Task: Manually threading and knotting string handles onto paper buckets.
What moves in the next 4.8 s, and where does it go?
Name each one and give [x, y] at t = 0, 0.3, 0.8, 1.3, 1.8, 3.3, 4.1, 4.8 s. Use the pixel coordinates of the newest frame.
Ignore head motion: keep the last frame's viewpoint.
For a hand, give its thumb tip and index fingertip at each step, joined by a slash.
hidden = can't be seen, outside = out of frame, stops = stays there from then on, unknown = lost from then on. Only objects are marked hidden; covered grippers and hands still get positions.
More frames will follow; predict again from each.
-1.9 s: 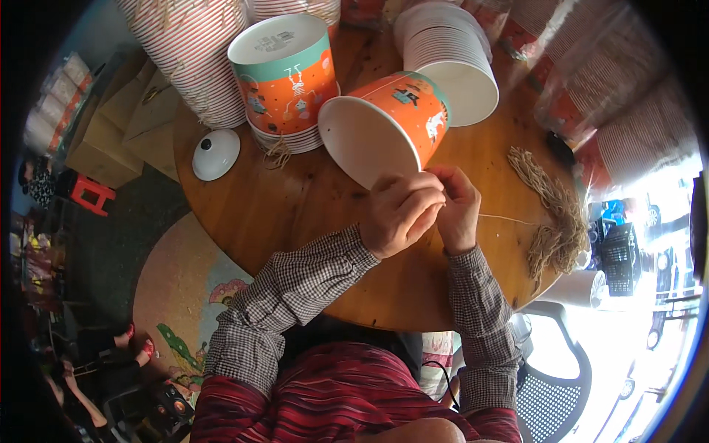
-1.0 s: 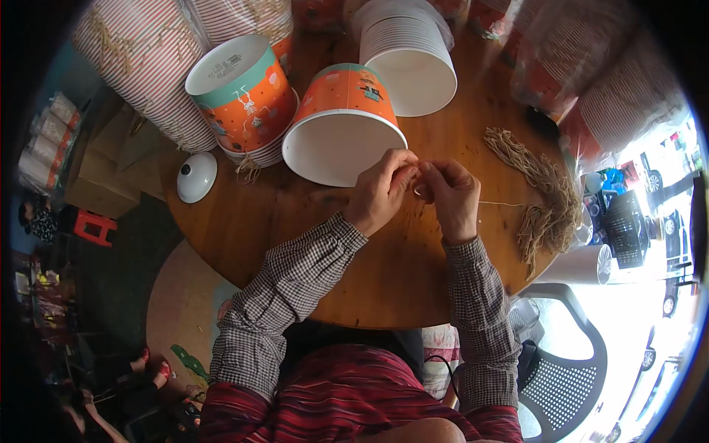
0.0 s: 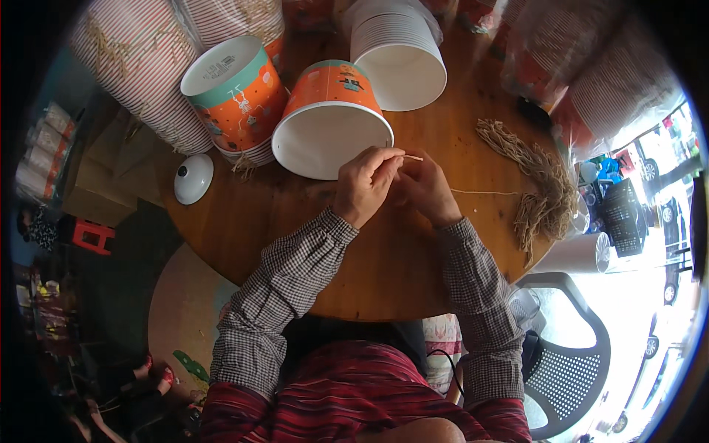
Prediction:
orange and teal paper bucket: [332, 120] [334, 120] [340, 123] [334, 124] [337, 123] [336, 124] [334, 125] [349, 127]
piece of twine string: [456, 190] [411, 150] [426, 179] [412, 178] [414, 181] [414, 167] [419, 164] [419, 170]
left hand: [400, 159]/[401, 153] [395, 156]/[397, 147] [405, 169]/[410, 162] [400, 156]/[401, 157] [401, 158]/[403, 158] [404, 154]/[413, 160] stops
right hand: [396, 170]/[395, 156] [418, 176]/[417, 170] [428, 161]/[425, 157] [421, 170]/[423, 160] [420, 167]/[421, 162] [419, 175]/[420, 170] [438, 161]/[439, 160] [434, 164]/[430, 165]

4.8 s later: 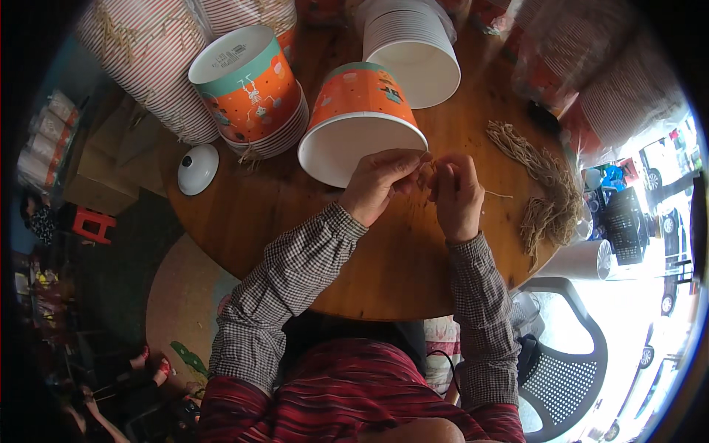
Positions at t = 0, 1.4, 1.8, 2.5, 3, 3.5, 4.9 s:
orange and teal paper bucket: [361, 122] [348, 123] [351, 124] [346, 124] [348, 124] stops
piece of twine string: [430, 168] [422, 166] [422, 166] [423, 167] [421, 170] [418, 167] [419, 180]
right hand: [445, 163]/[442, 164] [424, 173]/[430, 172] [423, 175]/[428, 172] [425, 171]/[429, 171] [429, 170]/[431, 166] [425, 167]/[424, 159] [443, 157]/[438, 159]

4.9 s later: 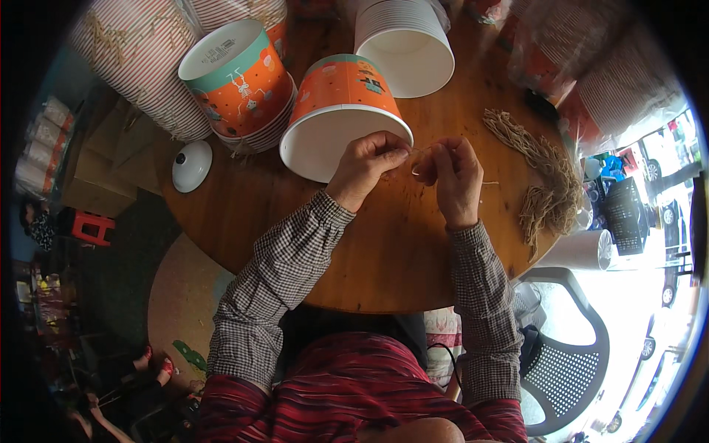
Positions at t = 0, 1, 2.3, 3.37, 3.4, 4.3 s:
orange and teal paper bucket: [345, 116] [341, 113] [355, 113] [325, 98] [326, 97] [329, 111]
piece of twine string: [414, 169] [412, 152] [417, 224] [402, 241] stops
left hand: [404, 149]/[409, 151] [411, 156]/[421, 156] [419, 152]/[426, 154] [393, 143]/[403, 140] [395, 143]/[404, 140] [399, 153]/[410, 151]
right hand: [438, 145]/[434, 147] [430, 153]/[430, 155] [416, 245]/[418, 243] [409, 171]/[408, 159] [406, 168]/[405, 157] [407, 178]/[404, 177]

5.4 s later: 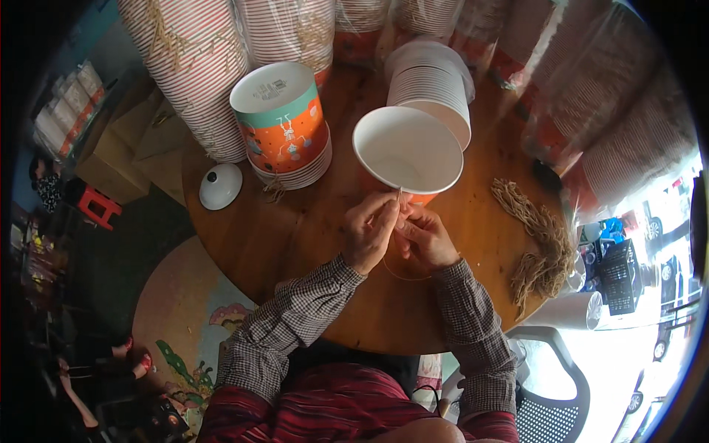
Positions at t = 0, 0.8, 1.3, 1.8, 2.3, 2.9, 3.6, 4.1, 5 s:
orange and teal paper bucket: [408, 155] [403, 159] [411, 156] [428, 161] [425, 164] [414, 162] stops
piece of twine string: [399, 276] [387, 268] [396, 274] [443, 227] [451, 221] [438, 210] [446, 207] stops
left hand: [395, 199]/[406, 199] [382, 190]/[391, 191] [391, 196]/[404, 197] [417, 230]/[421, 240] [434, 246]/[442, 250] [415, 221]/[419, 220] [417, 218]/[410, 218] [407, 204]/[397, 230] [410, 218]/[405, 214]
right hand: [399, 220]/[396, 225] [389, 229]/[384, 234] [405, 230]/[396, 228] [480, 187]/[469, 193] [473, 188]/[475, 180] [421, 222]/[418, 219] [426, 225]/[422, 218] [419, 226]/[416, 226] [418, 222]/[419, 222]

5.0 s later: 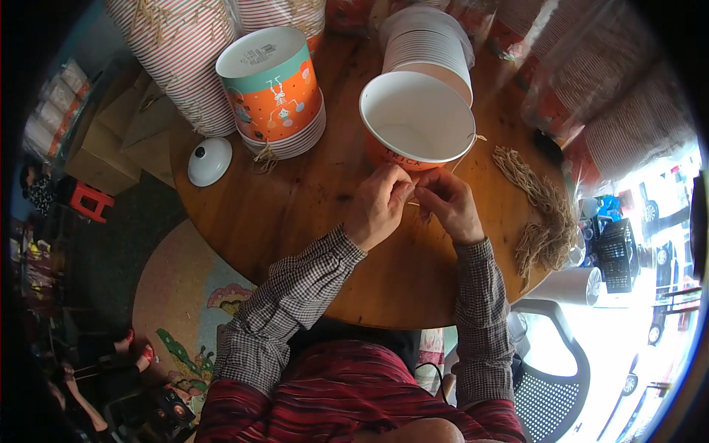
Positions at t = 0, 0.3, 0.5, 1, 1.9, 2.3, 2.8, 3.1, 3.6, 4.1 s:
orange and teal paper bucket: [417, 124] [416, 124] [417, 125] [417, 124] [417, 170] [419, 199] [419, 200] [403, 174] [422, 123] [411, 121]
piece of twine string: [452, 171] [451, 171] [451, 171] [452, 171] [478, 161] [487, 158] [480, 205] [471, 243] [441, 173] [443, 167]
left hand: [412, 184]/[406, 180] [413, 185]/[406, 182] [412, 184]/[405, 182] [411, 179]/[404, 174] [340, 123]/[348, 116] [329, 138]/[345, 118] [317, 118]/[346, 159] [293, 111]/[333, 129] [384, 153]/[381, 118] [415, 161]/[416, 147]
right hand: [420, 189]/[421, 188] [423, 186]/[423, 189] [424, 186]/[423, 188] [422, 187]/[419, 185] [483, 158]/[476, 159] [487, 161]/[481, 164] [503, 227]/[498, 226] [466, 242]/[464, 242] [446, 180]/[442, 181] [434, 179]/[434, 181]

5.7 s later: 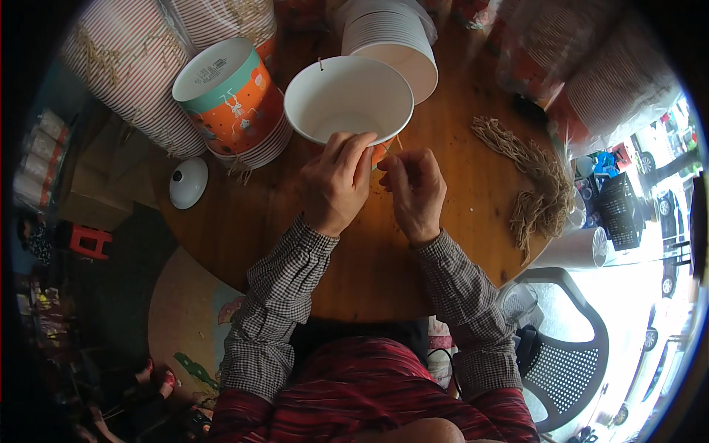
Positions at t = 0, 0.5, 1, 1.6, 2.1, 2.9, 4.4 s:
orange and teal paper bucket: [349, 109] [347, 108] [352, 108] [354, 109] [352, 101] [348, 101] [358, 124]
piece of twine string: [400, 144] [397, 145] [394, 144] [387, 158] [367, 160] [361, 159] [378, 119]
left hand: [370, 148]/[373, 133] [367, 148]/[371, 133] [371, 149]/[374, 135] [386, 164]/[385, 158] [376, 160]/[379, 151] [360, 160]/[358, 157] [383, 183]/[383, 175]
right hand: [391, 160]/[396, 160] [390, 159]/[395, 159] [388, 155]/[392, 154] [390, 163]/[395, 161] [381, 163]/[382, 156] [365, 166]/[366, 160] [383, 168]/[395, 148]

